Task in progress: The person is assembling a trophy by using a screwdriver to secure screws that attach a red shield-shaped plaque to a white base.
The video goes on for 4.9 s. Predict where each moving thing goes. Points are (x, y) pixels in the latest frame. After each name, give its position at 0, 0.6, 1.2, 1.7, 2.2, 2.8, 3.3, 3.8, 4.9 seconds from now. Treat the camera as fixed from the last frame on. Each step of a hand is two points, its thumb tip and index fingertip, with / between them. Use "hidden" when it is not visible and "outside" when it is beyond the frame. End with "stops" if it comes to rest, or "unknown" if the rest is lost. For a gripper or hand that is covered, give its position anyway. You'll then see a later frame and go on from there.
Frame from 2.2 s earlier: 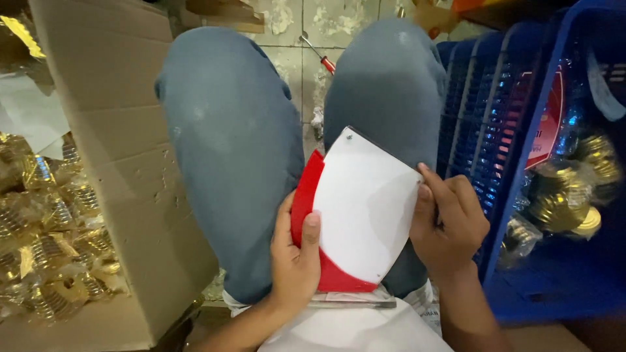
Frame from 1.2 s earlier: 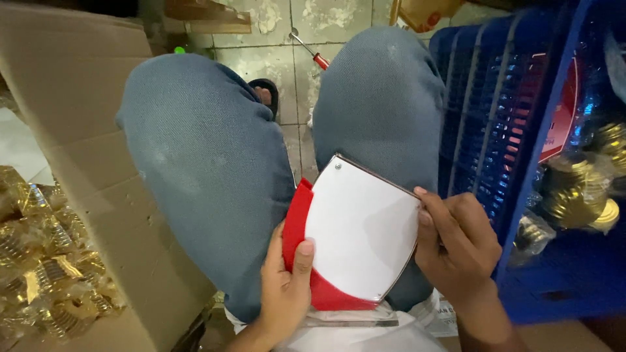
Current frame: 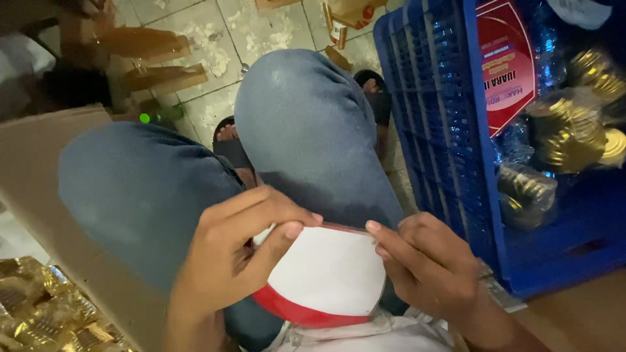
red and white acrylic trophy plaque: (321, 274) (324, 250) (284, 264) (305, 255) (315, 242) (321, 274) (317, 284) (313, 283) (313, 269)
small metal screw: hidden hidden hidden hidden hidden (400, 213) (376, 223) (374, 225) (375, 219)
left hand: (298, 229)/(312, 224) (313, 204)/(318, 190) (240, 210)/(237, 204) (262, 209)/(263, 201) (273, 202)/(280, 183) (327, 232)/(324, 207) (328, 236)/(325, 214) (325, 232)/(323, 211) (309, 233)/(306, 205)
right hand: (378, 243)/(372, 225) (374, 220)/(371, 196) (424, 179)/(406, 154) (391, 160)/(390, 145) (392, 149)/(390, 141) (401, 222)/(408, 205) (382, 240)/(370, 228) (379, 237)/(390, 223) (378, 234)/(372, 213)

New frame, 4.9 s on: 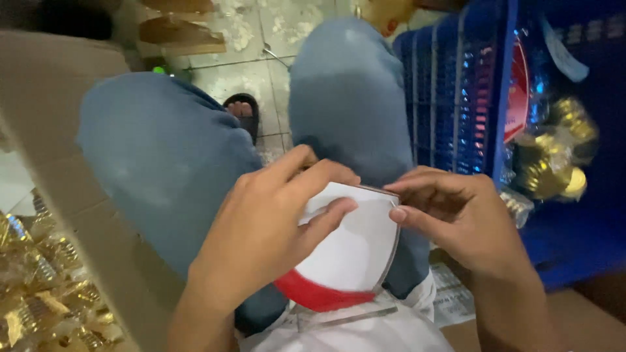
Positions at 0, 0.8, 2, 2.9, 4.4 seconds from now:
red and white acrylic trophy plaque: (337, 246) (326, 229) (326, 216) (308, 218) (319, 255)
stars-and-stripes screwdriver: (278, 59) (278, 59) (278, 59) (314, 82) (476, 223)
small metal screw: (394, 205) hidden (337, 181) (331, 171) (364, 187)
left hand: (349, 206)/(349, 178) (279, 203)/(278, 195) (320, 181)/(314, 177) (315, 167)/(306, 170) (347, 180)/(335, 171)
right hand: (397, 219)/(390, 200) (355, 187)/(333, 158) (342, 195)/(335, 177) (323, 89)/(327, 77) (480, 222)/(496, 198)

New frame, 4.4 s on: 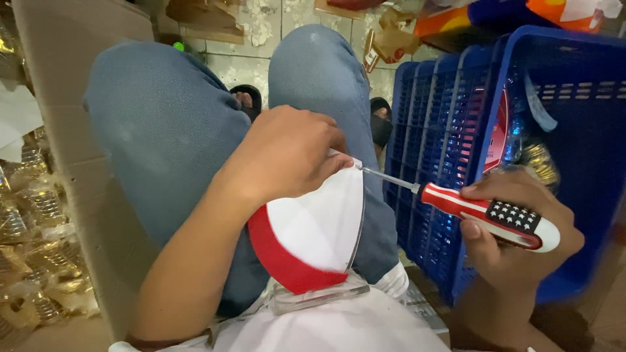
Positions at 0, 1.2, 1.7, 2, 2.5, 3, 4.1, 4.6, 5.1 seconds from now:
stars-and-stripes screwdriver: (455, 202) (493, 181) (464, 191) (458, 194) (422, 195) (432, 189) (427, 183) (428, 187) (434, 183)
left hand: (345, 158)/(334, 151) (343, 154)/(331, 148) (345, 158)/(333, 151) (344, 157)/(333, 150) (341, 156)/(329, 152) (343, 154)/(327, 152) (345, 154)/(324, 152) (344, 155)/(320, 154) (342, 156)/(318, 152)
right hand: (457, 209)/(473, 189) (529, 189)/(524, 171) (475, 193)/(486, 176) (461, 206)/(481, 177) (457, 240)/(438, 199) (450, 225)/(461, 180) (444, 215)/(447, 184) (485, 244)/(443, 190) (472, 219)/(459, 187)

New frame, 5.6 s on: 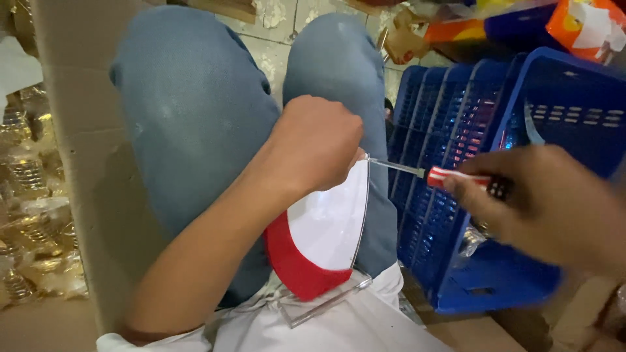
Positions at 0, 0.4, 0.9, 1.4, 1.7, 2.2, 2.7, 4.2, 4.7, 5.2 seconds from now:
red and white acrylic trophy plaque: (318, 223) (321, 224) (319, 226) (321, 219) (319, 222) (322, 228) (327, 252) (335, 216) (335, 208) (335, 207)
stars-and-stripes screwdriver: (445, 178) (456, 170) (450, 170) (454, 189) (450, 193) (479, 205) (381, 224) (548, 239) (480, 205) (481, 203)
small metal screw: (367, 159) (373, 162) (369, 160) (374, 161) (371, 162) (375, 168) (391, 218) (399, 181) (395, 171) (394, 168)
left hand: (352, 149)/(333, 143) (357, 152)/(335, 145) (357, 151)/(338, 146) (364, 152)/(338, 149) (360, 153)/(339, 150) (362, 161)/(346, 156) (376, 209)/(365, 200) (322, 278)/(318, 257) (328, 266)/(321, 248) (327, 265)/(321, 248)
right hand: (459, 186)/(469, 183) (494, 204)/(483, 170) (470, 189)/(474, 197) (495, 227)/(477, 193) (474, 219)/(477, 200) (503, 219)/(487, 186) (355, 279)/(361, 263) (541, 268)/(570, 250) (491, 234)/(501, 203) (495, 230)/(506, 200)

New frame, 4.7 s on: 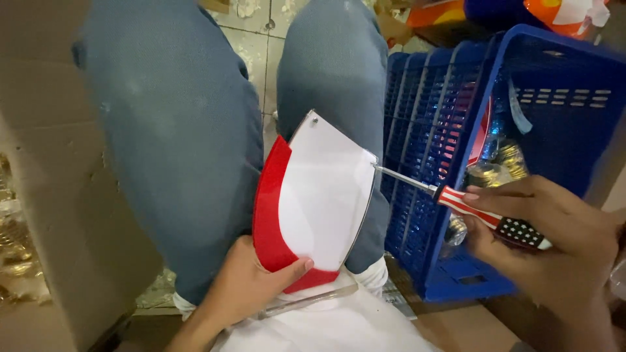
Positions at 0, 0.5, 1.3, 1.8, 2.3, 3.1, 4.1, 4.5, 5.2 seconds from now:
stars-and-stripes screwdriver: (460, 200) (460, 198) (468, 186) (448, 190) (450, 185) (456, 182) (450, 175) (456, 182) (449, 167)
small metal screw: (374, 165) (373, 163) (375, 165) (372, 162) (372, 161) (373, 158) (372, 151) stops
right hand: (471, 230)/(480, 198) (474, 226)/(485, 194) (479, 212)/(486, 178) (486, 231)/(459, 205) (488, 213)/(484, 190) (485, 221)/(479, 190) (472, 205)/(467, 176) (476, 223)/(490, 159) (469, 174)/(475, 184)

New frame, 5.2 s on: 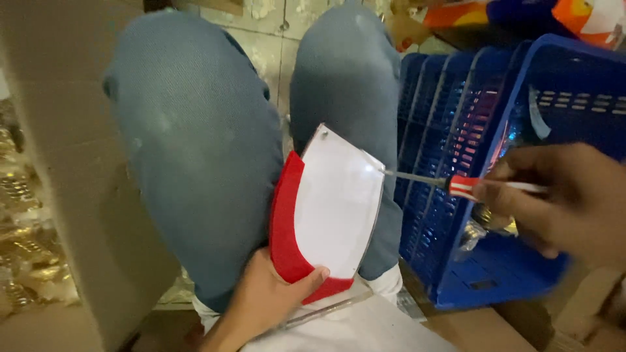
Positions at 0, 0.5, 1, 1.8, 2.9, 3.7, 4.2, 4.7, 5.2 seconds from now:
red and white acrylic trophy plaque: (326, 215) (323, 218) (322, 220) (339, 256) outside (296, 261) (331, 233) (346, 225) (353, 221)
stars-and-stripes screwdriver: (465, 187) (457, 199) (458, 202) (455, 235) (376, 283) (410, 324) (490, 272) (521, 350) (504, 323)
small metal screw: (383, 171) (383, 175) (382, 177) (396, 195) outside (386, 251) (375, 202) (411, 209) (434, 222)
left hand: (319, 274)/(307, 257) (317, 279)/(301, 256) (310, 285)/(281, 240) (400, 164)/(375, 166) outside (308, 240)/(315, 250) (285, 202)/(306, 202) (304, 211)/(310, 210) (312, 205)/(314, 212)
right hand: (486, 195)/(492, 205) (493, 247)/(469, 213) (474, 233)/(479, 201) (481, 280)/(482, 255) (341, 334)/(350, 326) (382, 350)/(418, 327) (476, 309)/(517, 289) (527, 329)/outside (499, 329)/outside

